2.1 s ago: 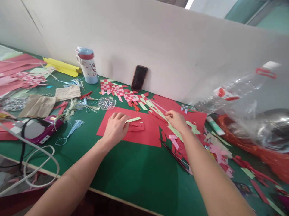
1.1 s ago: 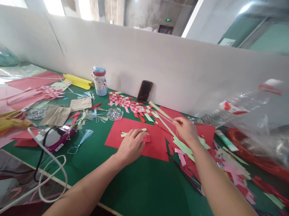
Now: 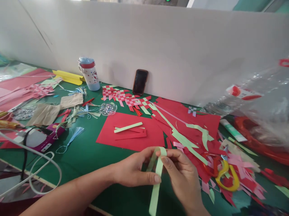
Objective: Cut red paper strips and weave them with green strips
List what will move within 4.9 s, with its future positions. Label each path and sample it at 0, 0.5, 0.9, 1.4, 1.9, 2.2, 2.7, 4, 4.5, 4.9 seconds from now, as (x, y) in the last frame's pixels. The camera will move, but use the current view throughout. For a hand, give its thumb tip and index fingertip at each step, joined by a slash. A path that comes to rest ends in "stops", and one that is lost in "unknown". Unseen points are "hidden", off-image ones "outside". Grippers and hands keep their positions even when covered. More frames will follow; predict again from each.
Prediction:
light green paper strip: (161, 156) (165, 159) (159, 169) (150, 152) (155, 140) (155, 143) (155, 143) (153, 142) (167, 142) (167, 142)
left hand: (165, 182)/(166, 157) (163, 179)/(170, 171) (164, 173)/(160, 175) (154, 152)/(151, 161) (154, 149)/(152, 156) (155, 150)/(155, 159) (155, 163)/(161, 157) (156, 166)/(159, 153) (155, 171)/(155, 148) (159, 160)/(154, 166)
right hand: (162, 156)/(163, 158) (167, 147)/(168, 150) (159, 152)/(160, 154) (155, 155)/(156, 155) (152, 157)/(156, 164) (150, 156)/(154, 162) (151, 153)/(154, 158) (151, 154)/(154, 153) (156, 151)/(160, 159) (157, 153)/(159, 159)

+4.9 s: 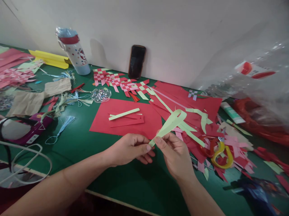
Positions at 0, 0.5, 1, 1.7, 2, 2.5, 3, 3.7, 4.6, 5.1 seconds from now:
light green paper strip: (167, 127) (168, 130) (161, 134) (153, 145) (153, 144) (152, 144) (153, 140) (154, 130) (128, 113) (124, 113)
left hand: (158, 146)/(153, 151) (157, 150)/(152, 154) (158, 150)/(154, 153) (150, 148)/(150, 157) (151, 147)/(150, 157) (151, 148)/(150, 157) (148, 143)/(146, 152) (140, 131)/(138, 139) (117, 115)/(118, 119) (116, 112)/(117, 105)
right hand: (156, 138)/(158, 144) (162, 134)/(163, 139) (157, 137)/(158, 143) (168, 132)/(166, 135) (169, 131)/(167, 136) (169, 130)/(166, 132) (172, 128)/(171, 132) (175, 125)/(173, 128) (183, 119)/(180, 119) (169, 112)/(171, 109)

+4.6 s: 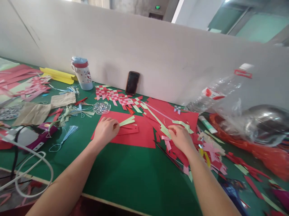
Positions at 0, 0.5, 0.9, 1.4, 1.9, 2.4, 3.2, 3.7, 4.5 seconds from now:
light green paper strip: (157, 119) (157, 119) (155, 117) (174, 108) (145, 140) (156, 135) (127, 129) (144, 131) (157, 131)
left hand: (117, 125)/(117, 129) (115, 123)/(116, 117) (119, 123)/(122, 119) (121, 124)/(125, 119) (137, 147)/(142, 124) (148, 154)/(155, 143) (141, 139)/(143, 142) (145, 148)/(143, 151) (147, 150)/(145, 150)
right hand: (170, 129)/(168, 129) (159, 123)/(161, 121) (159, 121)/(161, 119) (173, 106)/(175, 106) (146, 140)/(147, 137) (155, 143)/(153, 143) (148, 143)/(151, 134) unknown

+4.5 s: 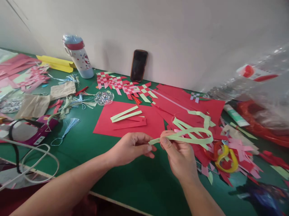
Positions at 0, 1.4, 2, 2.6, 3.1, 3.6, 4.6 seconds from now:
light green paper strip: (181, 137) (183, 143) (183, 143) (183, 144) (173, 133) (161, 138) (160, 139)
left hand: (157, 150)/(154, 149) (156, 144)/(155, 144) (153, 146)/(154, 142) (155, 142)/(153, 142) (154, 143)/(150, 141) (155, 143)/(152, 149) (153, 146)/(151, 151)
right hand: (161, 136)/(161, 141) (159, 138)/(159, 140) (159, 138)/(159, 140) (158, 139)/(158, 142) (171, 133)/(169, 136) (157, 138)/(156, 143) (164, 137)/(161, 141)

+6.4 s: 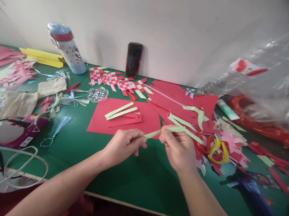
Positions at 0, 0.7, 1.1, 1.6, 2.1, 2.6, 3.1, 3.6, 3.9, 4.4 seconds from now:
light green paper strip: (119, 110) (119, 110) (119, 110) (119, 110) (119, 110) (119, 110) (119, 110) (125, 110) (123, 108) (120, 102)
light green paper strip: (122, 113) (122, 113) (122, 113) (122, 113) (122, 113) (122, 113) (132, 119) (128, 120) (128, 114) (121, 107)
light green paper strip: (162, 131) (170, 135) (169, 136) (158, 129) (134, 120) (135, 123) (133, 130) (133, 125) (131, 119) (123, 112)
bunch of folded red paper strips: (126, 120) (126, 120) (126, 120) (126, 120) (126, 120) (126, 120) (126, 120) (126, 120) (131, 124) (125, 121)
left hand: (145, 139)/(145, 146) (146, 135)/(143, 139) (146, 138)/(142, 143) (142, 133)/(139, 138) (121, 118)/(120, 123) (128, 127)/(131, 118) (126, 128)/(130, 123) (123, 122)/(125, 123) (123, 117)/(124, 120) (115, 115)/(119, 106)
right hand: (163, 129)/(162, 131) (158, 133)/(157, 133) (154, 133)/(153, 137) (176, 123)/(175, 125) (170, 123)/(167, 121) (156, 130)/(153, 129) (152, 131)/(148, 127) (145, 133)/(140, 128) (143, 124)/(141, 115) (138, 123)/(139, 123)

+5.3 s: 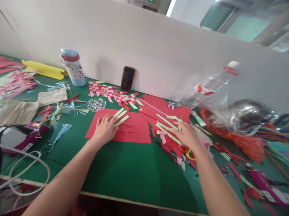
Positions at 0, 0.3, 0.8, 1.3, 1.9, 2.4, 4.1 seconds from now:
light green paper strip: (118, 112) (118, 112) (118, 112) (118, 112) (118, 112) (118, 112) (131, 125)
light green paper strip: (121, 115) (121, 115) (121, 115) (121, 115) (121, 115) (121, 115) (131, 126)
light green paper strip: (122, 121) (122, 121) (122, 121) (122, 121) (122, 121) (122, 121) (131, 128)
bunch of pale green paper offcuts: (168, 130) (165, 122) (170, 123) (172, 122) (177, 120) (184, 127) (186, 133)
left hand: (115, 126)/(117, 118) (118, 126)/(117, 118) (117, 127)/(117, 118) (118, 127)/(117, 119) (118, 127)/(118, 120) (119, 127)/(118, 120) (122, 125)/(125, 121)
right hand: (171, 129)/(171, 125) (164, 131)/(162, 127) (156, 132)/(153, 126) (159, 129)/(155, 128) (159, 118)/(157, 114) (163, 122)/(159, 117) (133, 147)/(128, 139)

